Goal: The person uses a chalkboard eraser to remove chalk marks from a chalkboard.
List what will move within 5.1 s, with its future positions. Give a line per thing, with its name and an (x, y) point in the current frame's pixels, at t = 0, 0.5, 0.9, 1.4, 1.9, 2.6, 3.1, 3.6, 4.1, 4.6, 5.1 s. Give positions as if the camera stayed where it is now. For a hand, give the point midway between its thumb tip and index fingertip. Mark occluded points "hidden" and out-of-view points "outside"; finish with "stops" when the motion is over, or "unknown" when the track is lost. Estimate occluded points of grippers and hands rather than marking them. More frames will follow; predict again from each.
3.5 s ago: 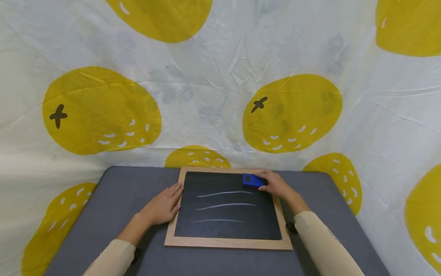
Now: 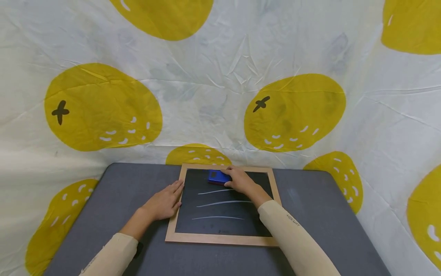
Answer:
blue chalkboard eraser: (220, 177) (238, 179) (250, 180) (256, 181) (256, 182) (255, 191) (255, 191) (255, 190) (234, 189) (213, 189) (200, 187)
right hand: (226, 177) (245, 179) (257, 181) (263, 182) (262, 183) (262, 192) (262, 192) (260, 191) (240, 189) (218, 189) (205, 187)

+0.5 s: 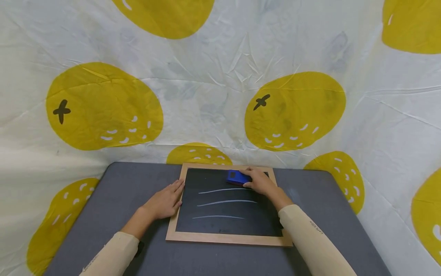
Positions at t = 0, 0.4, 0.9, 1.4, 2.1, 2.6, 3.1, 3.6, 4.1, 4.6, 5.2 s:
blue chalkboard eraser: (239, 178) (250, 178) (257, 179) (257, 180) (256, 189) (256, 190) (255, 189) (235, 187) (214, 187) (201, 185) (196, 184)
right hand: (245, 178) (258, 179) (264, 181) (263, 181) (263, 190) (263, 190) (261, 190) (241, 188) (219, 187) (206, 186) (201, 185)

